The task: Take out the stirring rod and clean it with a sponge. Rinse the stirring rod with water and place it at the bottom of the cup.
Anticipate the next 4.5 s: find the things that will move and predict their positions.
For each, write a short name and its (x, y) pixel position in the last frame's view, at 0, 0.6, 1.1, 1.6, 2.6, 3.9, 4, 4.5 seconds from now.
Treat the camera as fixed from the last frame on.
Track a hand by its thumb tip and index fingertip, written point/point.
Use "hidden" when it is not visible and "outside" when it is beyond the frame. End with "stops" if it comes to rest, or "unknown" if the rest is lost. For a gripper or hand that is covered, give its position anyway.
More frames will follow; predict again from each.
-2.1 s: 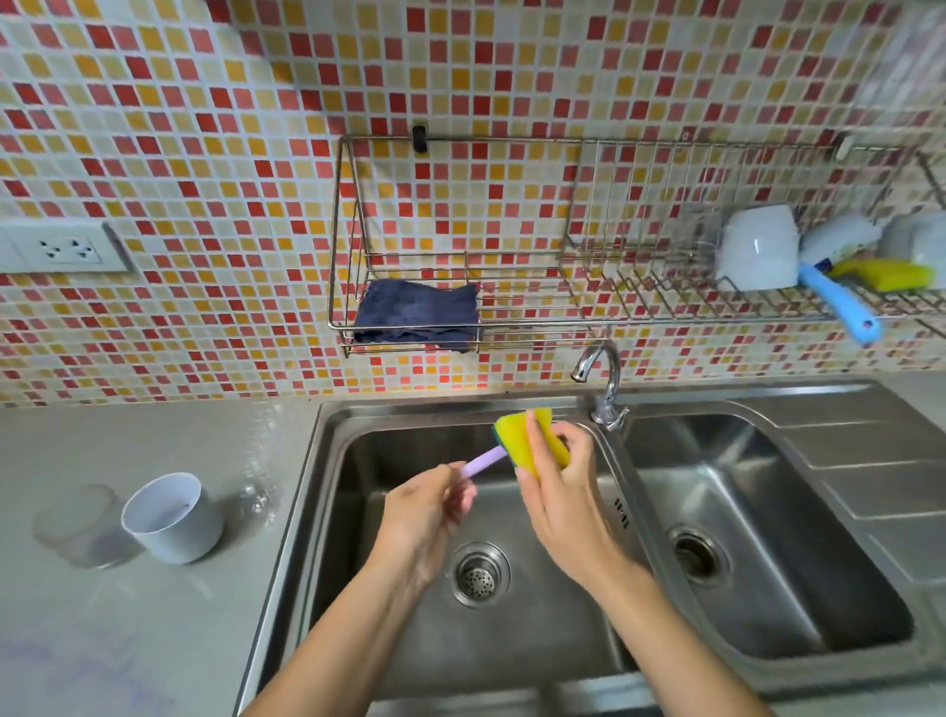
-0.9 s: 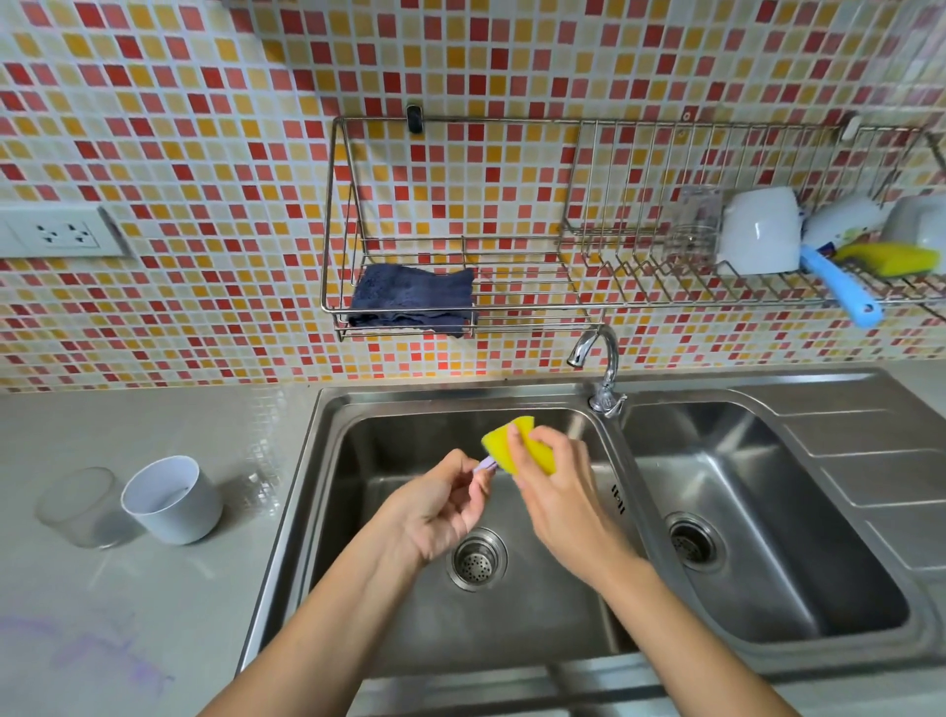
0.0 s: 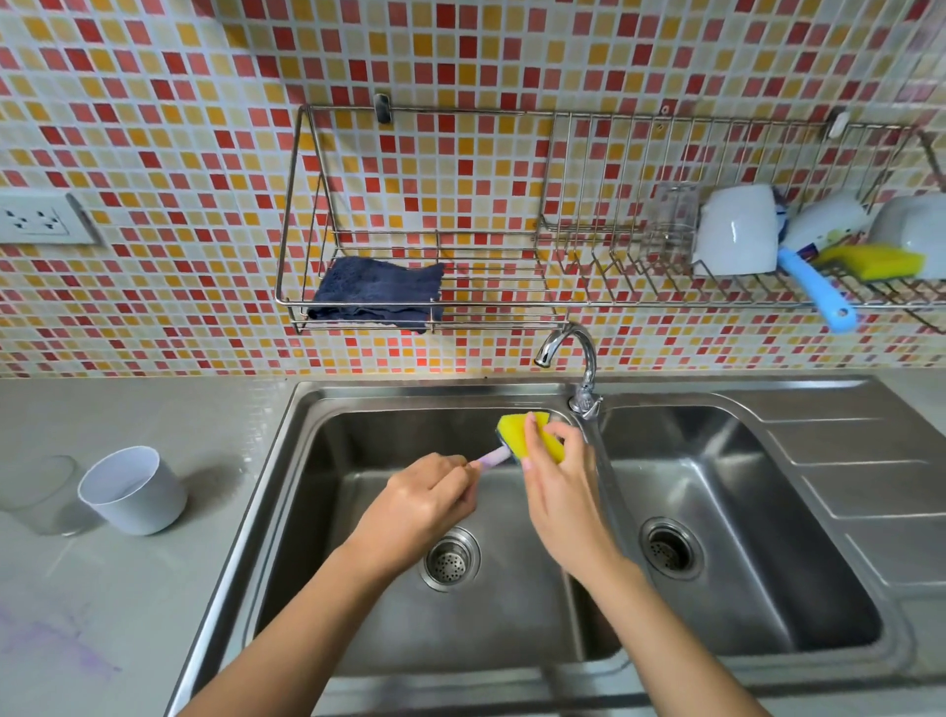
white stirring rod: (491, 460) (485, 451) (481, 446) (498, 444) (471, 442) (540, 405) (531, 403) hidden
yellow sponge: (528, 436) (516, 437) (510, 435) (563, 429) (567, 420) (567, 399) (548, 402) (574, 410)
chrome faucet handle: (585, 404) (585, 404) (585, 404) (585, 404) (589, 394) (596, 385) stops
left hand: (472, 467)/(467, 473) (479, 459)/(472, 458) (477, 454)/(475, 455) (476, 459)/(469, 462) (447, 474)/(450, 466) (527, 403)/(533, 407) (522, 402)/(531, 413) (550, 380)/(534, 388)
right hand: (518, 463)/(518, 414) (524, 456)/(523, 407) (516, 460)/(518, 409) (559, 443)/(567, 415) (572, 430)/(580, 402) (558, 410)/(573, 382) (554, 413)/(561, 384) (579, 424)/(587, 397)

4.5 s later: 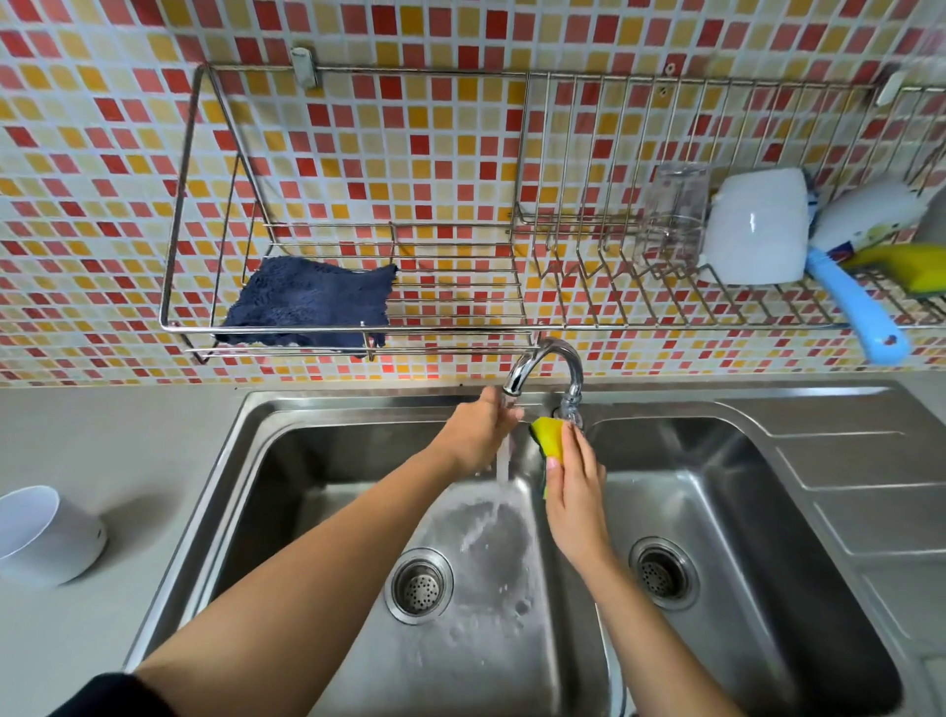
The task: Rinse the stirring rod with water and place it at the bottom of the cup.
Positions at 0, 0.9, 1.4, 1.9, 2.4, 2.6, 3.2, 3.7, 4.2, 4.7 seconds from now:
white stirring rod: hidden hidden (497, 434) (491, 434) (500, 429) (494, 428) (498, 427) (499, 429) (508, 428) (454, 423)
yellow sponge: (548, 438) (513, 422) (517, 422) (509, 419) (533, 418) (523, 420) (536, 422) (535, 423) (537, 422) (535, 450)
left hand: (518, 405)/(501, 412) (492, 427)/(504, 428) (492, 424)/(503, 434) (483, 432)/(497, 440) (496, 436)/(495, 431) (499, 431)/(495, 426) (497, 428)/(493, 422) (487, 419)/(490, 429) (494, 427)/(508, 435) (450, 433)/(462, 438)
right hand: (552, 456)/(564, 421) (526, 436)/(536, 398) (524, 438)/(534, 398) (523, 437)/(529, 397) (530, 440)/(543, 403) (526, 440)/(540, 402) (535, 436)/(551, 402) (528, 438)/(545, 396) (528, 440)/(549, 394) (528, 461)/(544, 421)

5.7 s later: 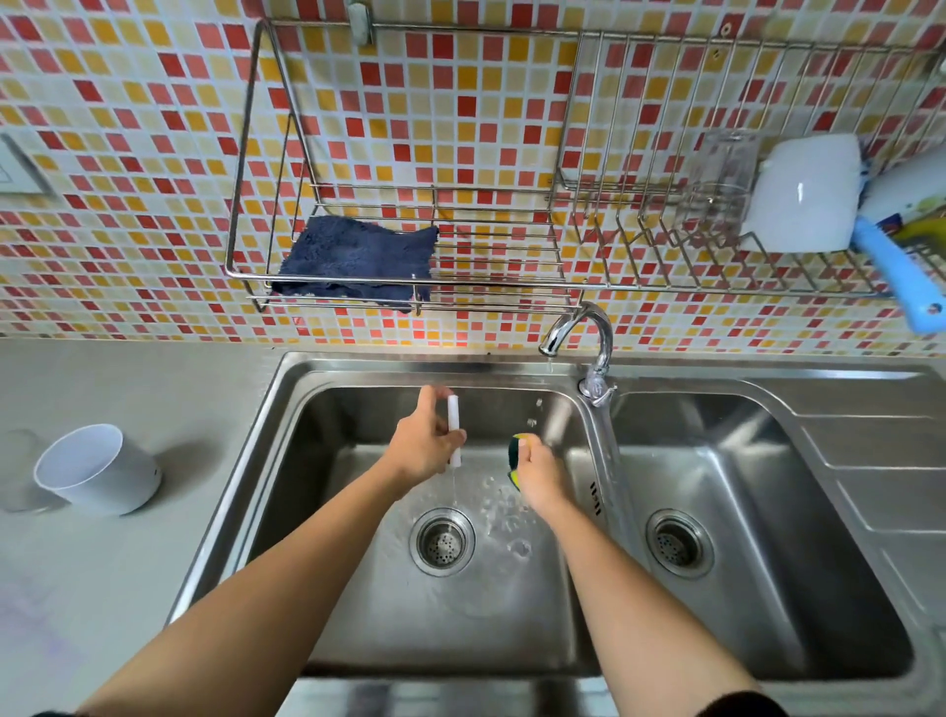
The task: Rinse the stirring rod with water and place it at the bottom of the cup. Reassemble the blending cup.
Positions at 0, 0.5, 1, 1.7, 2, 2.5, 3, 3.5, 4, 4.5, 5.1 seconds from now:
white stirring rod: (454, 429) (448, 425) (422, 430) (380, 426) (373, 419) (380, 471) (124, 401) (99, 454) (110, 458) stops
yellow sponge: (516, 460) (510, 456) (503, 452) (466, 256) (460, 247) stops
white blending cup body: (98, 470) (98, 470) (98, 470) (98, 470) (98, 470) (98, 470) (98, 470) (87, 469) (86, 475) (93, 470) (126, 469)
clear plastic cup: (21, 472) (21, 472) (21, 472) (21, 472) (21, 472) (21, 472) (21, 472) (21, 472) (21, 472) (21, 472) (105, 481)
left hand: (461, 428)/(452, 399) (457, 433)/(446, 397) (425, 448)/(425, 420) (381, 434)/(384, 401) (377, 416)/(371, 400) (370, 464)/(369, 447) (90, 398)/(106, 384) (63, 428)/(88, 421) (73, 447)/(101, 443) (6, 455)/(37, 380) (81, 514)/(97, 434)
right hand: (520, 437)/(513, 447) (519, 411)/(515, 435) (501, 441)/(501, 403) (465, 257)/(468, 232) (461, 225)/(465, 202) (445, 519)/(449, 492) (208, 518)/(250, 463) (53, 511)/(136, 438) (62, 512)/(125, 443) (74, 524)/(138, 448) (140, 512)/(176, 435)

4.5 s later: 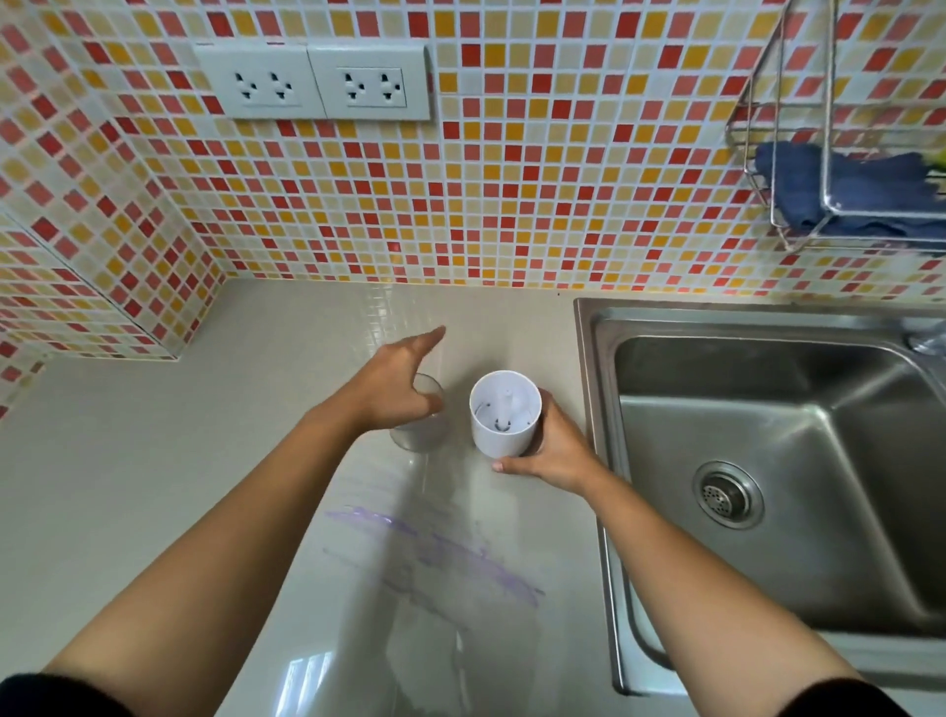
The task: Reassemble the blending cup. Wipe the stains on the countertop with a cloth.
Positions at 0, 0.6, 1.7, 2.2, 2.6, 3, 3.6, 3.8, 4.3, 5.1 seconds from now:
white stirring rod: (506, 411) (528, 409) hidden hidden hidden hidden hidden hidden hidden hidden
white blending cup body: (504, 414) (582, 415) (512, 399) (499, 400) (496, 408) (497, 422) (504, 415) stops
clear plastic cup: (420, 417) (492, 424) (489, 440) (484, 442) (483, 451) hidden hidden hidden hidden hidden
dark blue cloth: (850, 192) (850, 192) (850, 192) (850, 192) (850, 192) (850, 192) (850, 192) (850, 192) (855, 197) outside
left hand: (440, 398)/(441, 323) (503, 456)/(478, 379) (513, 452)/(484, 391) (512, 460)/(480, 389) (505, 469)/(482, 400) (426, 436)/(432, 371) (894, 146)/(917, 102) (865, 152)/(833, 155) (800, 181)/(759, 162) outside
right hand: (492, 465)/(515, 393) (592, 458)/(588, 382) (504, 418)/(514, 349) (492, 429)/(497, 356) (494, 426)/(503, 366) (489, 446)/(503, 380) outside outside outside (829, 381)/(836, 303)

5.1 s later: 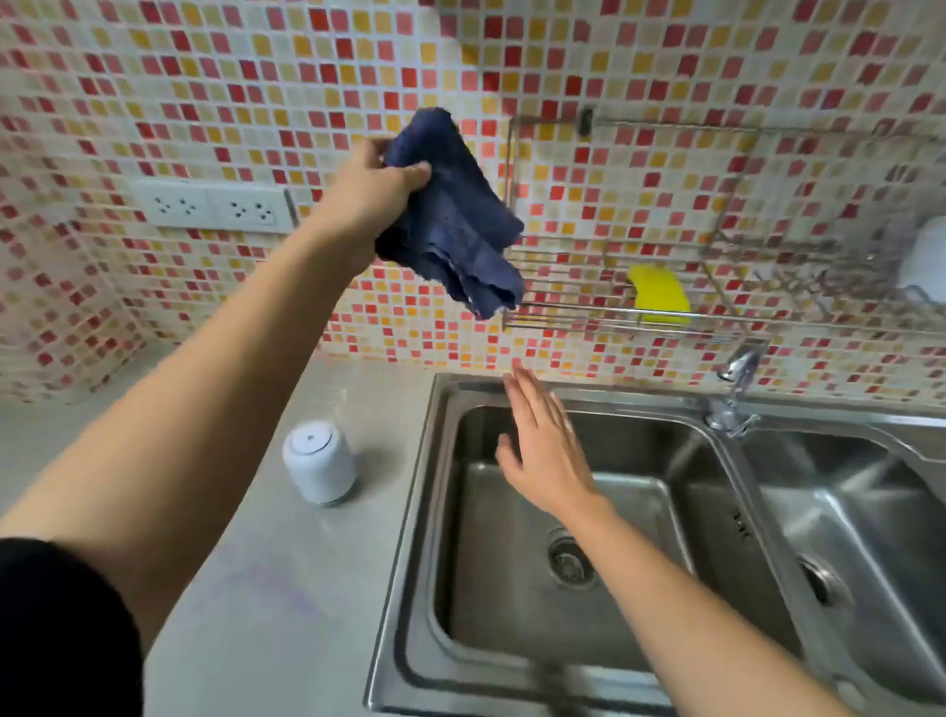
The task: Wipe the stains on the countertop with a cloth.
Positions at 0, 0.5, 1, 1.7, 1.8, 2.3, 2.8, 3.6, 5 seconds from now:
white blending cup body: (319, 461) (319, 461) (319, 461) (319, 461) (319, 461) (319, 461) (319, 461) (319, 461) (299, 482)
dark blue cloth: (448, 214) (68, 507) (45, 640) (118, 587) (56, 658) (74, 635) (62, 636) (158, 549) (97, 503)
left hand: (406, 177)/(404, 170) (45, 540)/(80, 521) (100, 625)/(107, 575) (138, 566)/(162, 540) (79, 639)/(97, 598) (96, 624)/(115, 577) (90, 610)/(110, 567) (161, 563)/(177, 532) (137, 482)/(148, 464)
right hand: (491, 441)/(497, 384) (353, 555)/(377, 517) (339, 564)/(370, 527) (340, 566)/(370, 530) (340, 568)/(371, 531) (341, 565)/(372, 530) (333, 566)/(364, 529) (344, 567)/(374, 529) (267, 520)/(321, 470)

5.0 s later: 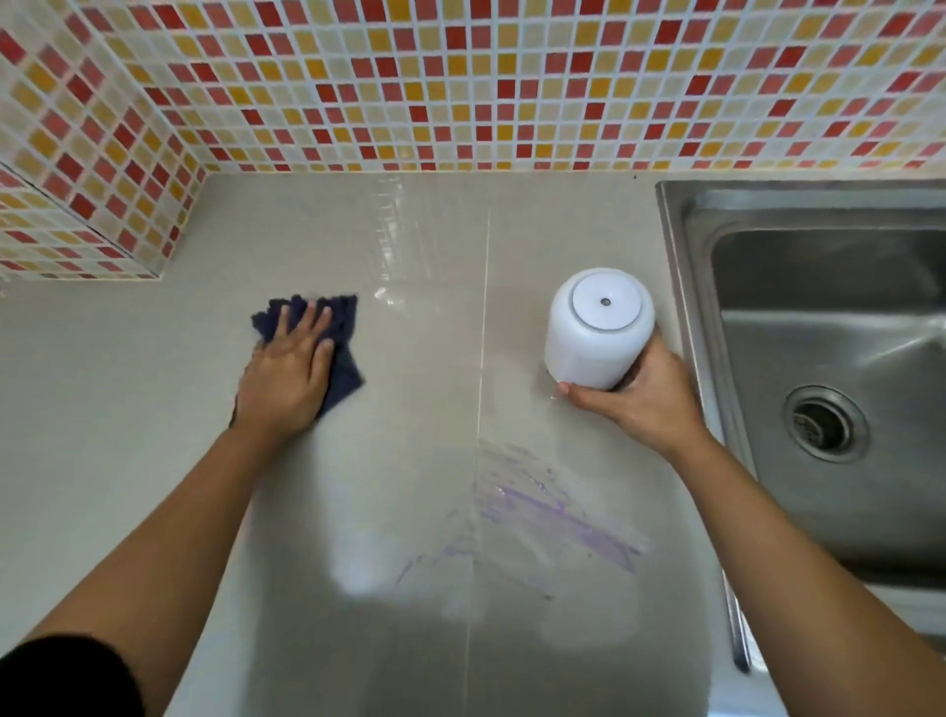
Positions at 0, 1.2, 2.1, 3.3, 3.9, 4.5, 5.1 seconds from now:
white blending cup body: (599, 330) (807, 247) (571, 264) (577, 289) stops
dark blue cloth: (300, 359) (479, 277) (347, 400) (234, 612) (453, 541) (541, 502) (547, 601)
left hand: (339, 330)/(333, 303) (514, 275)/(516, 251) (376, 411)/(384, 375) (249, 594)/(217, 558) (462, 506)/(417, 483) (585, 497)/(575, 446) (600, 613)/(590, 545)
right hand: (563, 385)/(609, 309) (722, 316)/(800, 228) (542, 330)/(574, 253) (698, 533)/(706, 465) (707, 527)/(710, 457) (713, 531)/(716, 461) (730, 522)/(717, 454)

